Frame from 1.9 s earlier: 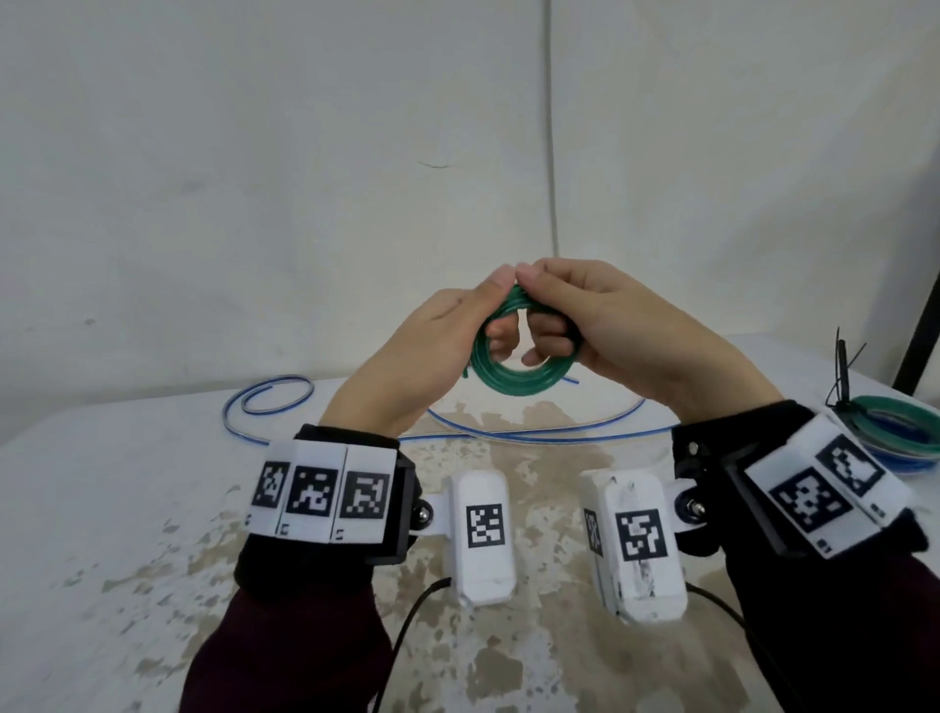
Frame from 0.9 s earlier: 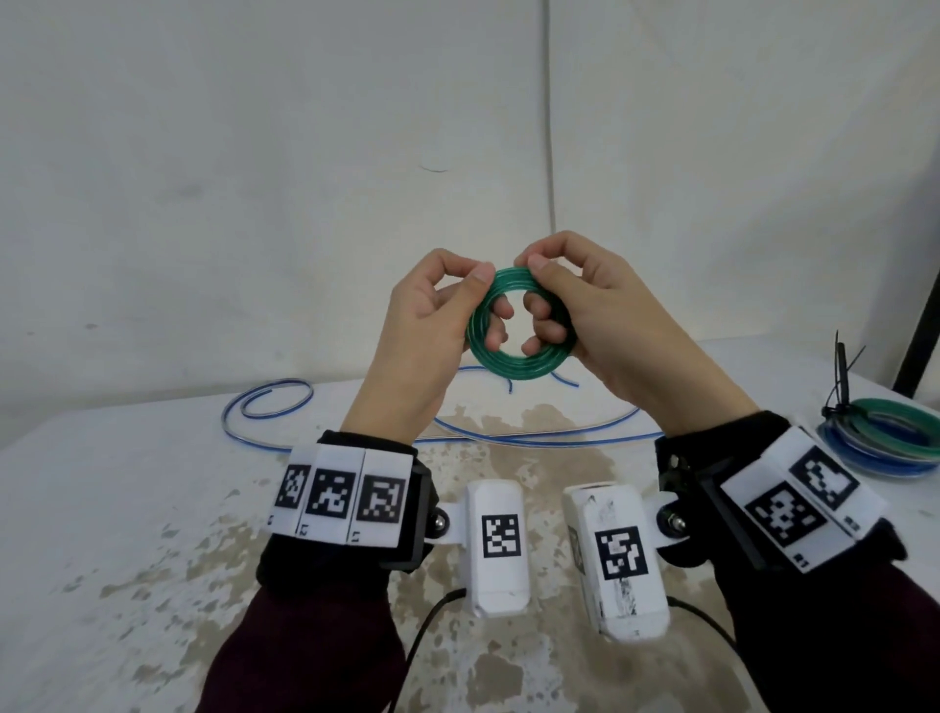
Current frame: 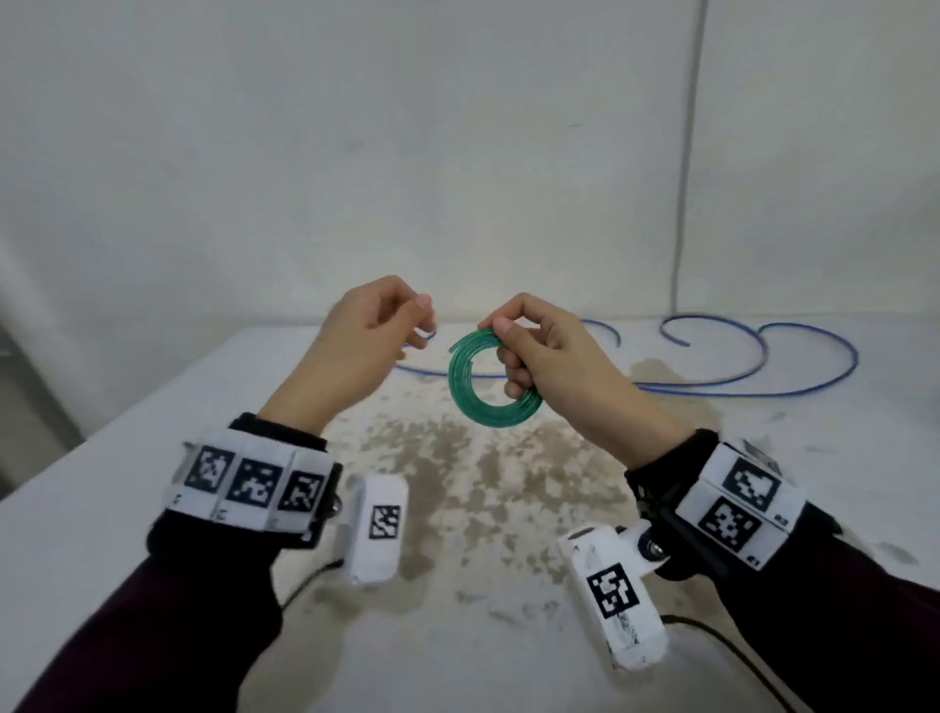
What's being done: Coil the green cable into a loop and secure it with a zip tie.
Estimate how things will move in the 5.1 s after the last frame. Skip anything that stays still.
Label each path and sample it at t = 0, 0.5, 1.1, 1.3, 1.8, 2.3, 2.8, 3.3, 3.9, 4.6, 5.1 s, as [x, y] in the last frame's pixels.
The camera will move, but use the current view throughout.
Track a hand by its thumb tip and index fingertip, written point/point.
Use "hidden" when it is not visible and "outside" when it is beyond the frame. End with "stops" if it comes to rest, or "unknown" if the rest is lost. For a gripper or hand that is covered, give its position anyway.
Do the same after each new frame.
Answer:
green coiled cable: [495, 378] [334, 461] [317, 473] [317, 472] [351, 444] [506, 352] [566, 317] [570, 315] [553, 298] [557, 298] [563, 308]
black zip tie: hidden hidden hidden hidden [274, 380] [489, 297] [558, 293] [565, 266] [542, 260] [564, 252] [574, 251]
left hand: [423, 299]/[427, 322] [215, 466]/[191, 454] [210, 466]/[202, 466] [207, 470]/[198, 466] [285, 358]/[276, 375] [472, 221]/[488, 248] [546, 249]/[548, 243] [557, 262]/[574, 270] [533, 244]/[550, 254] [531, 240]/[564, 227] [556, 248]/[584, 256]
right hand: [496, 321]/[485, 339] [329, 404]/[306, 424] [311, 418]/[289, 439] [311, 416]/[289, 438] [343, 385]/[320, 405] [496, 293]/[478, 310] [561, 257]/[555, 270] [570, 251]/[577, 259] [555, 279]/[540, 244] [572, 244]/[569, 288] [574, 235]/[582, 280]

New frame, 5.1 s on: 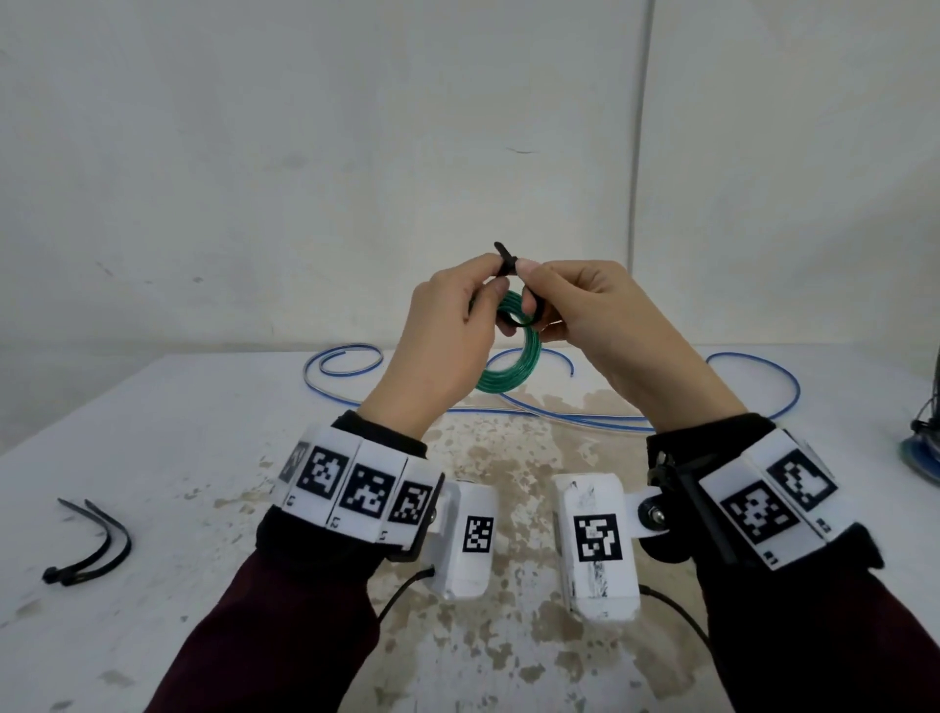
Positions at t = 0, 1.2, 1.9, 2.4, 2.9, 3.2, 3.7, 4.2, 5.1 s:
green coiled cable: [504, 344] [504, 378] [503, 377] [508, 373] [493, 369] [510, 364] [510, 361] [522, 368] [644, 383]
black zip tie: [514, 282] [538, 300] [543, 272] [545, 271] [523, 267] [544, 246] [554, 249] [557, 253] [620, 286]
left hand: [496, 278]/[526, 287] [519, 301]/[535, 332] [514, 301]/[513, 336] [516, 294]/[539, 315] [489, 296]/[517, 316] [506, 286]/[539, 313] [534, 295]/[544, 323] [541, 300]/[557, 326] [617, 313]/[651, 329]
right hand: [514, 264]/[523, 314] [557, 242]/[543, 264] [532, 271]/[543, 284] [537, 269]/[551, 282] [504, 288]/[524, 293] [525, 261]/[553, 270] [534, 262]/[562, 270] [544, 258]/[565, 274] [675, 370]/[671, 368]

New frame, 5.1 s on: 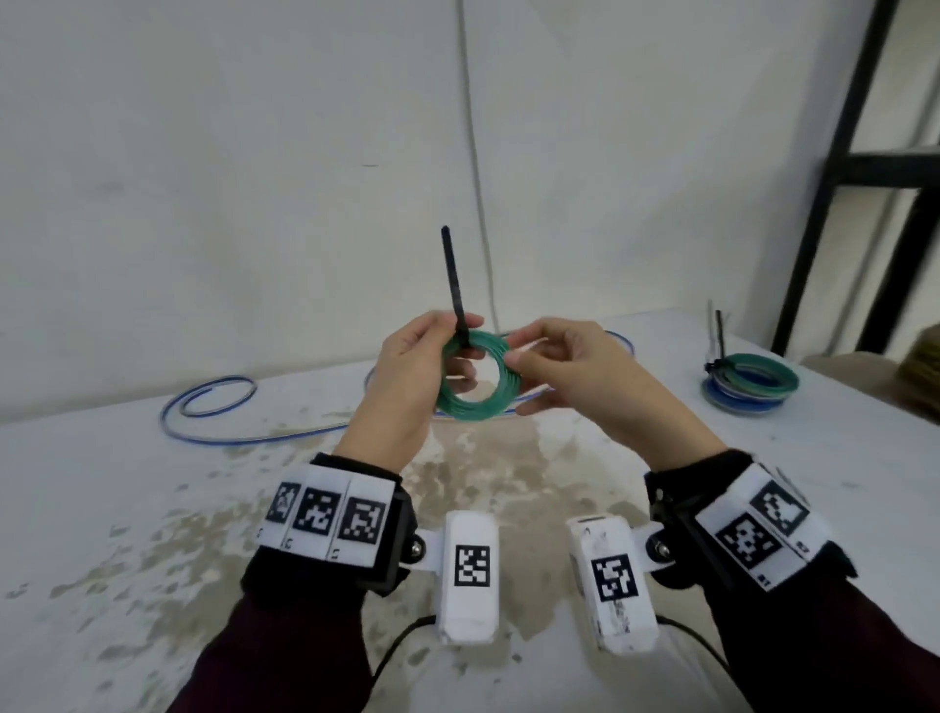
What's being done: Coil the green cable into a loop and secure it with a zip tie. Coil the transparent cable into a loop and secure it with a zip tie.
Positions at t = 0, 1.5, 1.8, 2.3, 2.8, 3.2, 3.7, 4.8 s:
green coiled cable: [477, 375] [791, 436] stops
black zip tie: [455, 290] [846, 400] [846, 400] [846, 400] [846, 400] hidden hidden hidden
transparent cable with blue stripe: [623, 341] [623, 341] [623, 341] [489, 390] [448, 304] [439, 285] [421, 241] [402, 251]
left hand: [451, 316]/[480, 326] [592, 413]/[609, 422] [560, 387]/[570, 410] [452, 388]/[460, 396] [384, 350]/[382, 335] [381, 308]/[391, 330] [389, 314]/[400, 328] [363, 247]/[373, 266]
right hand: [505, 358]/[502, 357] [728, 371]/[724, 380] [566, 375]/[562, 375] [493, 402]/[494, 401] [459, 309]/[460, 318] [489, 292]/[480, 249] [501, 223]/[486, 243] [475, 258]/[449, 280]

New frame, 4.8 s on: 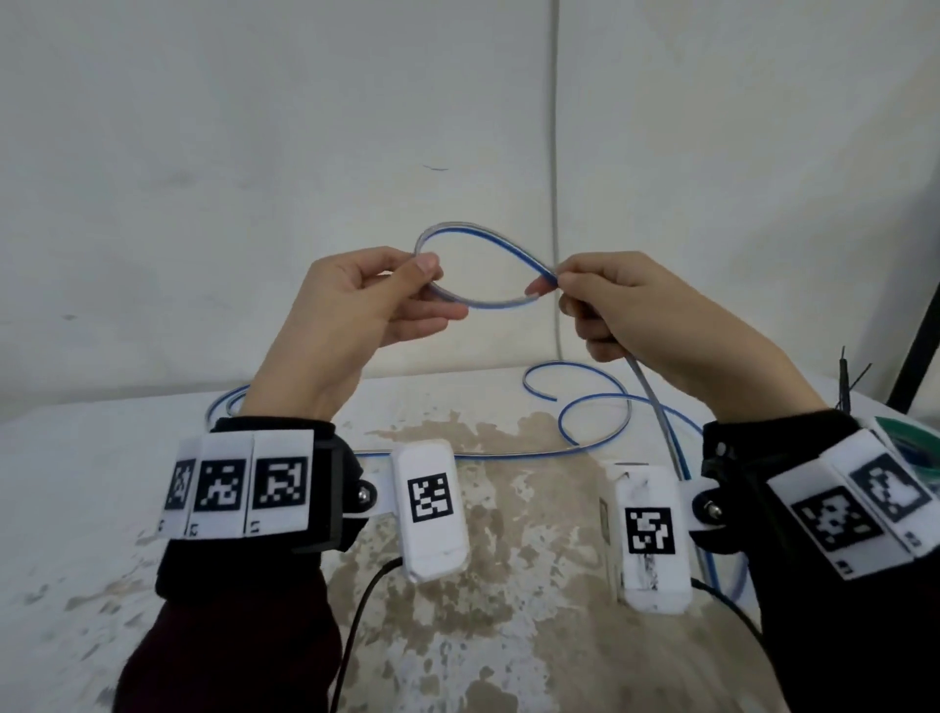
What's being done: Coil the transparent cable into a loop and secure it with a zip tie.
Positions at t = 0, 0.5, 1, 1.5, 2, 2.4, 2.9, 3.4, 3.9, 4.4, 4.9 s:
transparent cable with blue stripe: [507, 265] [520, 263] [508, 328] [478, 367] [470, 311] [493, 324] [486, 312] [494, 307] [511, 305] [494, 291] [527, 327]
left hand: [433, 256]/[443, 278] [499, 288]/[492, 288] [505, 255]/[509, 308] [512, 311]/[505, 347] [465, 240]/[466, 291] [469, 260]/[472, 306] [450, 250]/[458, 291] [453, 257]/[464, 286] [467, 250]/[483, 292] [453, 228]/[463, 279] [495, 261]/[497, 312]
right hand: [563, 277]/[529, 301] [554, 234]/[522, 238] [514, 253]/[510, 298] [501, 276]/[495, 329] [497, 287]/[476, 319] [502, 273]/[504, 313] [517, 264]/[501, 310] [521, 255]/[504, 301] [524, 247]/[524, 299] [525, 249]/[488, 290] [519, 254]/[522, 311]

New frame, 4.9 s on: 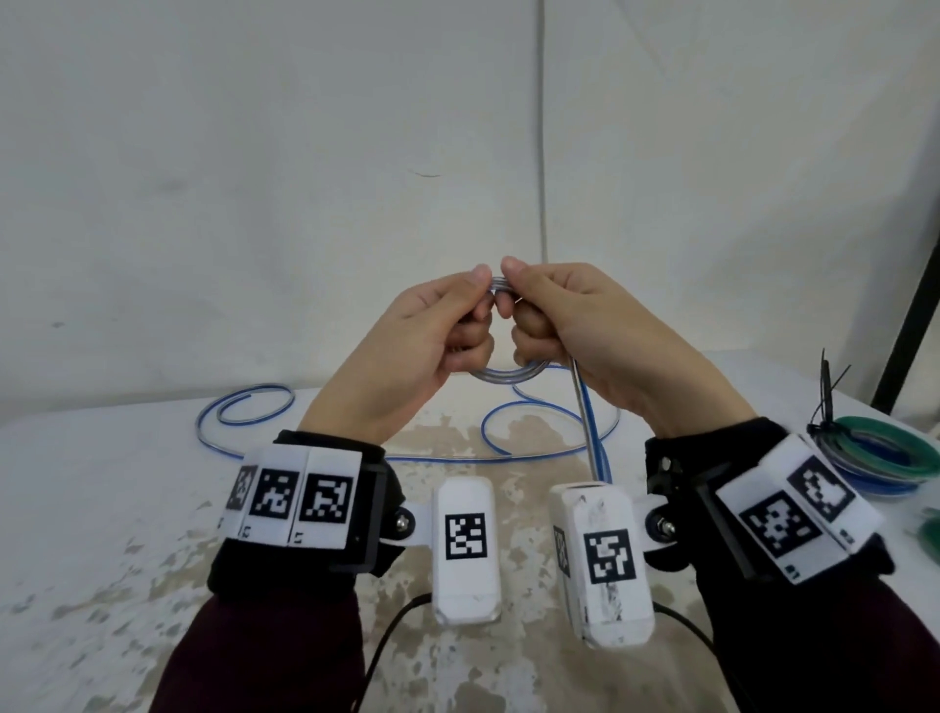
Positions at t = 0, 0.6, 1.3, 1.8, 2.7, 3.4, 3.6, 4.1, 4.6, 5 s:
transparent cable with blue stripe: [507, 332] [497, 327] [503, 340] [488, 321] [481, 304] [473, 294] [480, 297] [490, 320] [500, 315] [491, 284]
left hand: [480, 268]/[482, 318] [466, 262]/[467, 311] [481, 273]/[494, 316] [477, 261]/[482, 307] [447, 235]/[445, 293] [434, 233]/[440, 279] [454, 244]/[442, 292] [463, 262]/[477, 300] [469, 264]/[477, 305] [452, 243]/[465, 282]
right hand: [503, 260]/[506, 316] [499, 262]/[485, 313] [494, 263]/[500, 321] [500, 254]/[497, 311] [513, 252]/[488, 305] [514, 255]/[489, 298] [517, 247]/[509, 291] [515, 254]/[483, 305] [518, 252]/[496, 298] [535, 239]/[517, 277]

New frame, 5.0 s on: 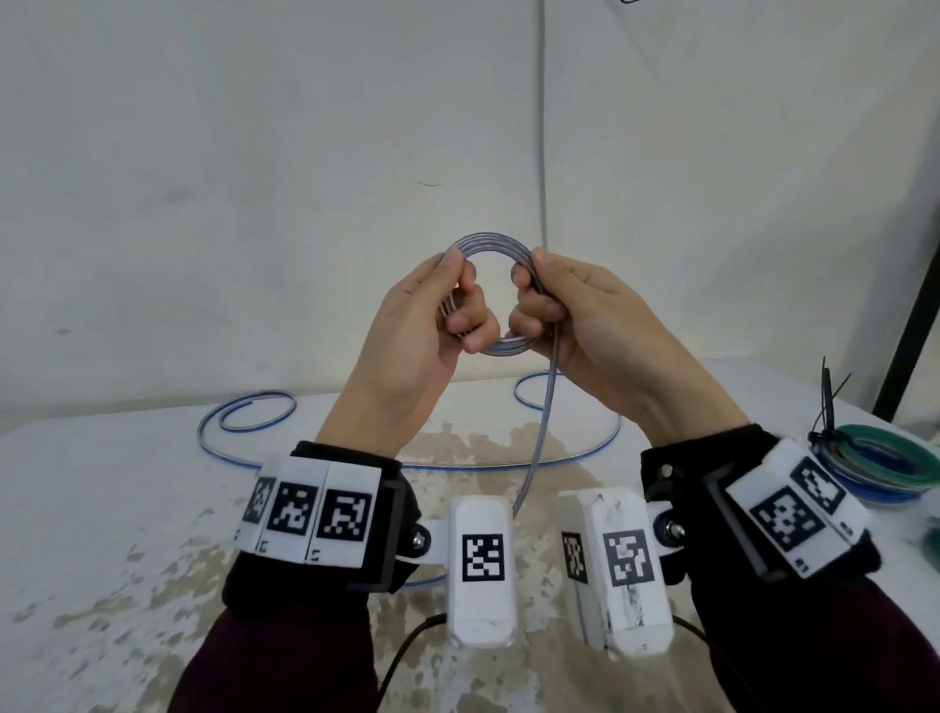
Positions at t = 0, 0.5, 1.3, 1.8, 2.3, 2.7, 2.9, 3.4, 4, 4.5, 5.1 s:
transparent cable with blue stripe: [493, 294] [496, 343] [506, 337] [488, 296] [500, 310] [508, 357] [502, 345] [510, 327] [493, 333] [517, 346] [509, 318]
left hand: [454, 254]/[467, 292] [472, 282]/[480, 327] [481, 281]/[492, 324] [440, 245]/[453, 289] [468, 264]/[482, 306] [493, 304]/[500, 349] [486, 292]/[490, 335] [485, 281]/[496, 322] [470, 267]/[465, 320] [505, 294]/[507, 337] [470, 268]/[487, 302]
right hand: [536, 249]/[519, 287] [508, 275]/[489, 324] [517, 269]/[504, 317] [520, 268]/[486, 297] [532, 265]/[528, 302] [509, 290]/[505, 342] [519, 282]/[498, 327] [526, 264]/[527, 308] [527, 272]/[497, 309] [522, 265]/[535, 319] [541, 263]/[511, 308]

